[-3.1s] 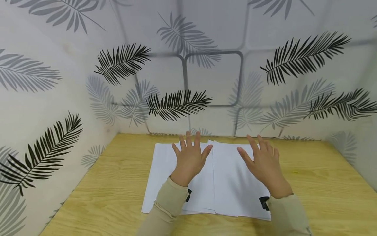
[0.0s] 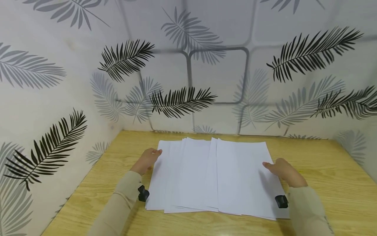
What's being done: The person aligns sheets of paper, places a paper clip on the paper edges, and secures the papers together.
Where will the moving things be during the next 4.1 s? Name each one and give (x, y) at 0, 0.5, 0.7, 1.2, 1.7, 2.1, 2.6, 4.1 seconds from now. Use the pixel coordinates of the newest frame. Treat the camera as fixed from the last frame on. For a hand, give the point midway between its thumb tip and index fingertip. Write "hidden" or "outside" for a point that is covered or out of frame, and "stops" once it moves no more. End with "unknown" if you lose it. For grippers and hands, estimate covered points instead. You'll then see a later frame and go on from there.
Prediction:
left hand: (164, 150) (161, 152) (162, 152) (163, 153) (167, 153) (169, 153) (173, 154) (182, 155)
right hand: (264, 161) (267, 163) (267, 163) (266, 163) (262, 163) (261, 163) (258, 163) (250, 163)

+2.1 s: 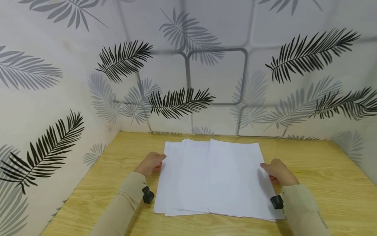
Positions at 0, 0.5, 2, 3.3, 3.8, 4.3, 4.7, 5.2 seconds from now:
stack of white paper sheets: (216, 177) (217, 177) (219, 180) (224, 183) stops
left hand: (168, 155) (172, 155) (181, 156) (191, 157) (191, 157) (191, 157) (192, 158) (193, 160)
right hand: (260, 164) (257, 164) (249, 164) (244, 167) (243, 169) stops

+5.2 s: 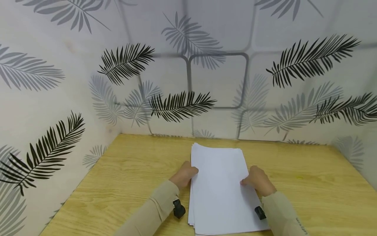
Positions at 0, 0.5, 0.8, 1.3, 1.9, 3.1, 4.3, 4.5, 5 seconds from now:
stack of white paper sheets: (223, 187) (224, 185) (224, 180) (224, 170) (226, 140) (224, 143) stops
left hand: (193, 163) (196, 162) (196, 161) (195, 151) (196, 131) (197, 134) (195, 121) (196, 122) (197, 123)
right hand: (242, 175) (243, 174) (245, 169) (238, 151) (244, 132) (242, 138) (246, 126) stops

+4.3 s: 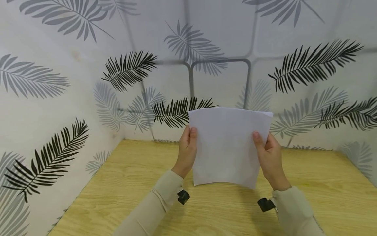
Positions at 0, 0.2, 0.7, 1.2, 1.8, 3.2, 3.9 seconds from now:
stack of white paper sheets: (228, 148) (228, 149) (228, 151) (228, 166) (229, 175) (236, 194) (235, 196)
left hand: (198, 127) (199, 128) (200, 129) (199, 133) (201, 142) (202, 152) (202, 153)
right hand: (249, 132) (249, 133) (249, 135) (249, 137) (248, 146) (251, 161) (269, 157)

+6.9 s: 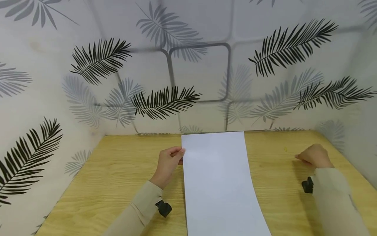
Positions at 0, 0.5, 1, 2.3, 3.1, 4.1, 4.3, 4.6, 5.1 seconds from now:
small yellow paper clip: hidden hidden hidden (287, 150) (283, 142) (270, 126) (266, 124) (258, 121) (241, 122)
right hand: (291, 157) (282, 144) (277, 145) (281, 147) (276, 137) (266, 120) (262, 119) (254, 118) (238, 119)

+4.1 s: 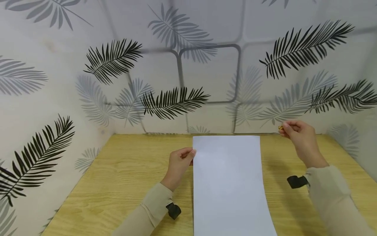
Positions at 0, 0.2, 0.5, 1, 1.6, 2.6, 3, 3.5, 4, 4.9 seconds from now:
small yellow paper clip: (280, 128) (276, 127) (268, 123) (251, 124) (233, 128) (217, 135) (215, 137) (215, 137) (216, 138) (214, 136)
left hand: (197, 148) (197, 148) (198, 147) (200, 146) (201, 146) (206, 147) stops
right hand: (276, 123) (271, 121) (263, 121) (247, 121) (230, 127) (217, 133) (216, 134) (216, 134) (217, 135) (213, 136)

